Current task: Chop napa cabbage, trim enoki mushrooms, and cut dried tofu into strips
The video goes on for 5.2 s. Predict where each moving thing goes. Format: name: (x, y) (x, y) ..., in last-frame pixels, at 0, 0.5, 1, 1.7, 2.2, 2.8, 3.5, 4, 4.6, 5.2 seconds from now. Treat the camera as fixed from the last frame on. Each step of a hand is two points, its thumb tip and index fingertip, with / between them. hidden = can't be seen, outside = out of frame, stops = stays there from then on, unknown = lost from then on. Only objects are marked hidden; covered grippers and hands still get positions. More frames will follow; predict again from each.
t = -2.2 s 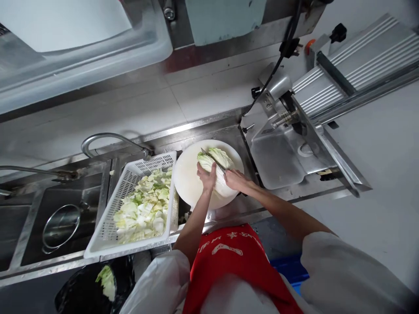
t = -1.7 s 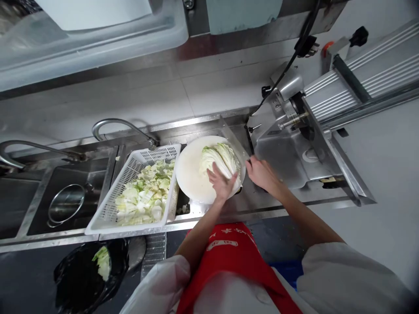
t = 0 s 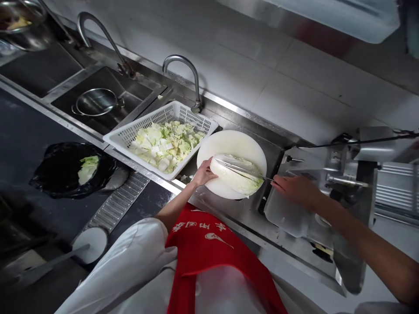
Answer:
steel cleaver with black handle: (249, 173) (248, 173) (248, 171) (249, 176) (303, 203) (284, 206) (278, 219) (278, 180) (251, 149) (250, 163)
napa cabbage: (236, 174) (237, 172) (239, 171) (238, 173) (240, 165) (245, 165) (250, 159) (240, 157) (236, 161) (237, 164)
left hand: (219, 176)/(214, 158) (219, 175)/(214, 156) (224, 176)/(222, 154) (222, 174)/(225, 155) (229, 152)/(227, 142) (235, 180)/(247, 158) (237, 162)/(252, 149) (224, 153)/(226, 142) (235, 147)/(235, 146) (236, 148)/(237, 148)
right hand: (272, 185)/(280, 187) (272, 186)/(280, 190) (270, 182)/(274, 184) (276, 188)/(279, 187) (319, 222)/(327, 231) (288, 230)/(287, 239) (279, 238)/(275, 247) (283, 205)/(284, 213) (266, 161)/(270, 167) unknown

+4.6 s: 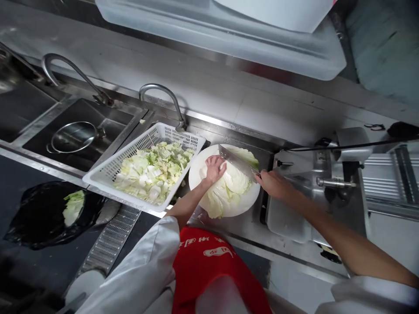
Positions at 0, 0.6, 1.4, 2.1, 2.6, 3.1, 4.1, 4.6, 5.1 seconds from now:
steel cleaver with black handle: (240, 165) (242, 178) (244, 194) (272, 219) (268, 218) (256, 207) (252, 189) (249, 183) (238, 176)
napa cabbage: (228, 177) (230, 179) (232, 178) (233, 177) (227, 184) (211, 190) (222, 191) (227, 182) (225, 180)
left hand: (225, 164)/(225, 162) (226, 163)/(227, 163) (225, 165)/(226, 163) (246, 149)/(241, 152) (224, 170)/(229, 166) (197, 188)/(212, 181) (215, 205)/(216, 178) (221, 194)/(220, 170) (220, 196)/(219, 172)

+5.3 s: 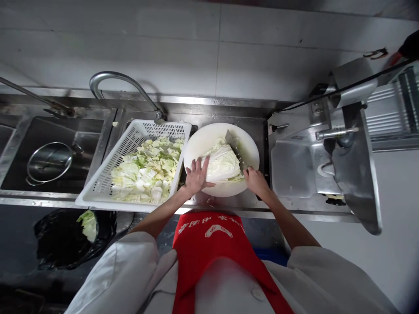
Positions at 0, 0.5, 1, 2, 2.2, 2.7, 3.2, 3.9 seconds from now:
steel cleaver with black handle: (237, 151) (233, 160) (235, 165) (219, 161) (218, 157) (219, 170) (214, 162) (210, 171)
left hand: (215, 183)/(209, 156) (212, 183)/(210, 157) (213, 183)/(209, 158) (209, 176)/(205, 167) (209, 176)/(204, 168) (201, 173)/(199, 167) (201, 173)/(199, 167) (197, 173)/(194, 167)
right hand: (244, 173)/(246, 175) (242, 181)/(243, 184) (241, 180)/(242, 184) (230, 181)/(232, 183) (227, 177)/(229, 178) (230, 197)/(232, 199) (221, 184)/(223, 186) (222, 198)/(225, 199)

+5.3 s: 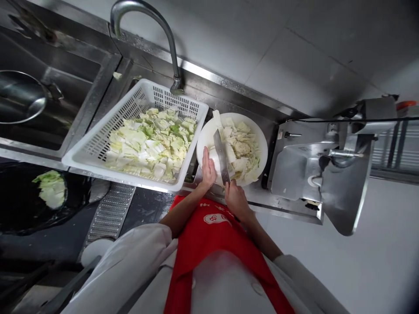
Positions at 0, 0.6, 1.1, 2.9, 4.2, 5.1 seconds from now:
steel cleaver with black handle: (222, 158) (220, 155) (216, 157) (286, 174) stops
napa cabbage: (235, 152) (235, 154) (234, 153) (240, 155) (241, 155) (242, 159)
left hand: (211, 160)/(207, 147) (211, 160)/(208, 146) (208, 158)/(207, 148) (232, 156)/(224, 141) unknown
right hand: (226, 183)/(227, 185) (224, 180)/(223, 181) (220, 175)/(218, 176) (278, 190)/(285, 192) (246, 147)/(241, 145) (248, 142)/(244, 144)

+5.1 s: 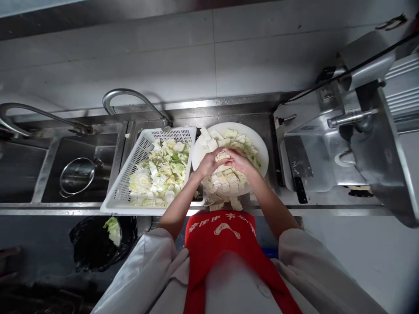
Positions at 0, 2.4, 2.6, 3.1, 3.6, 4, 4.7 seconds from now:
napa cabbage: (227, 166) (231, 162) (231, 161) (234, 166) (237, 160) (230, 159) (230, 158)
handful of chopped cabbage pieces: hidden hidden hidden hidden (223, 168) (201, 176) (210, 177)
left hand: (227, 159)/(226, 148) (244, 169)/(249, 162) (244, 167)/(250, 163) (231, 153)/(228, 149) unknown
right hand: (224, 149)/(225, 151) (251, 182)/(253, 175) (250, 182)/(251, 174) (257, 174)/(256, 171) (228, 163)/(225, 163) (233, 162)/(233, 161) (208, 175)/(206, 173)

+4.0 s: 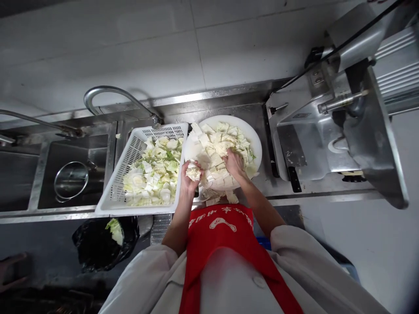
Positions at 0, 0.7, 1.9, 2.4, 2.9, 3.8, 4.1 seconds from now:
napa cabbage: (223, 153) (223, 151) (223, 151) (223, 151) (220, 154) (210, 161) (210, 161)
handful of chopped cabbage pieces: (193, 172) (202, 173) (207, 172) (191, 179) (195, 182) (199, 181) (195, 184)
left hand: (190, 161)/(192, 162) (199, 163)/(202, 164) (206, 161)/(207, 159) (189, 170)/(192, 169) (192, 172)/(197, 171) (196, 172)/(199, 172) (182, 175)/(187, 173)
right hand: (225, 156)/(226, 155) (199, 170)/(197, 168) (208, 164)/(209, 161) (230, 168)/(231, 163) (231, 167)/(232, 163) (239, 144)/(235, 154) (184, 175)/(186, 177)

